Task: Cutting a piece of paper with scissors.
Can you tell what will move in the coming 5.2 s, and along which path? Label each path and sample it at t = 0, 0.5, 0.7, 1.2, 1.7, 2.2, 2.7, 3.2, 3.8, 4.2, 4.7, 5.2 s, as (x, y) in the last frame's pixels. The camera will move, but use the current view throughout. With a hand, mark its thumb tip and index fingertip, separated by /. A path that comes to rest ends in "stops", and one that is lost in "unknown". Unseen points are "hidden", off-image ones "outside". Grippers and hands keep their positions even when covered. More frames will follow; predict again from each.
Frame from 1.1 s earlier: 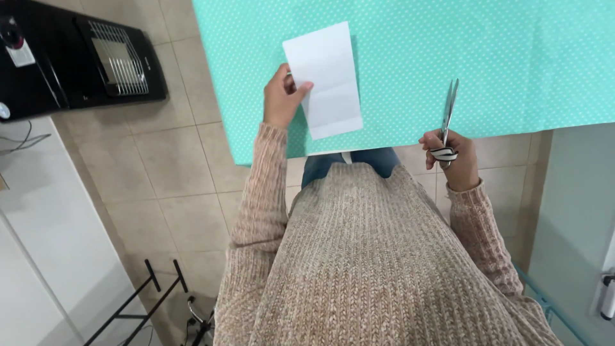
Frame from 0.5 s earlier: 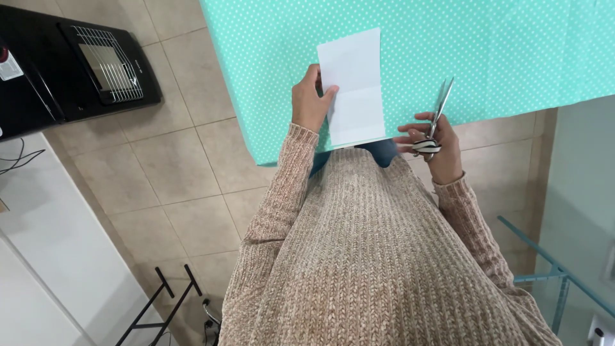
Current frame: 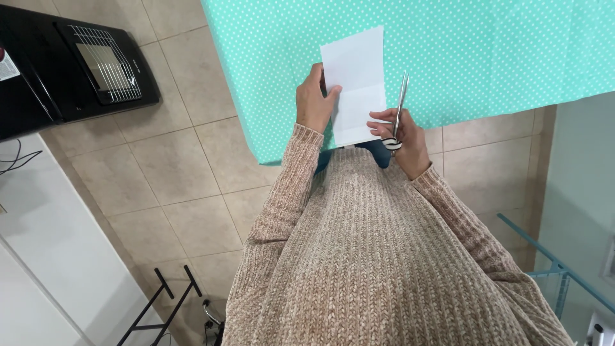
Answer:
white paper sheet: (356, 86) (355, 85) (357, 85) (360, 84) (362, 87) (396, 83) stops
scissors with black-and-white handles: (397, 122) (401, 122) (402, 124) (404, 123) (405, 125) (380, 176) (381, 170) (381, 168) (378, 167) (380, 163) (379, 157) (378, 149)
left hand: (337, 91)/(328, 70) (337, 91)/(327, 68) (339, 85)/(322, 60) (334, 84)/(324, 52) (339, 89)/(323, 65) (347, 147)/(343, 140) (356, 145)/(352, 134) (356, 141)/(354, 137) (357, 142)/(358, 137) (357, 140)/(367, 132) stops
right hand: (379, 128)/(383, 115) (381, 132)/(385, 119) (384, 129)/(387, 118) (383, 132)/(388, 119) (388, 131)/(392, 119) (371, 193)/(376, 189) (370, 185)/(374, 184) (368, 180)/(374, 179) (366, 181)/(371, 184) (368, 180)/(372, 183) (367, 175)/(371, 179) (364, 168)/(368, 171)

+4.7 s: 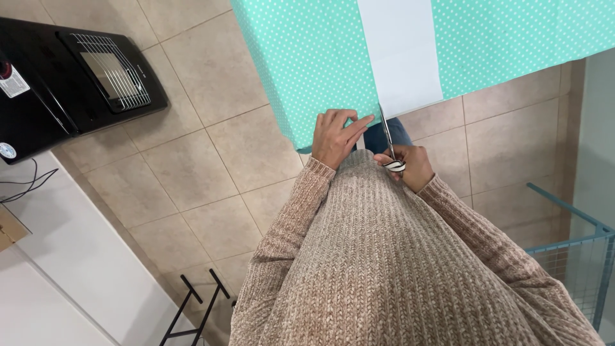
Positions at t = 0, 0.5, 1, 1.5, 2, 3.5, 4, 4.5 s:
scissors with black-and-white handles: (389, 140) (388, 132) (388, 126) (387, 118) (386, 112) (382, 89) (379, 82) (377, 77)
left hand: (365, 124)/(373, 114) (366, 125)/(372, 116) (368, 125)/(371, 110) (368, 127)/(367, 117) (367, 128)/(365, 123) (367, 134)/(370, 128) stops
right hand: (378, 160)/(382, 164) (375, 153)/(379, 156) (374, 143)/(379, 149) (372, 136)/(380, 146) (371, 129)/(379, 141) (365, 105)/(371, 117) (361, 95)/(367, 107) (361, 92)/(368, 103)

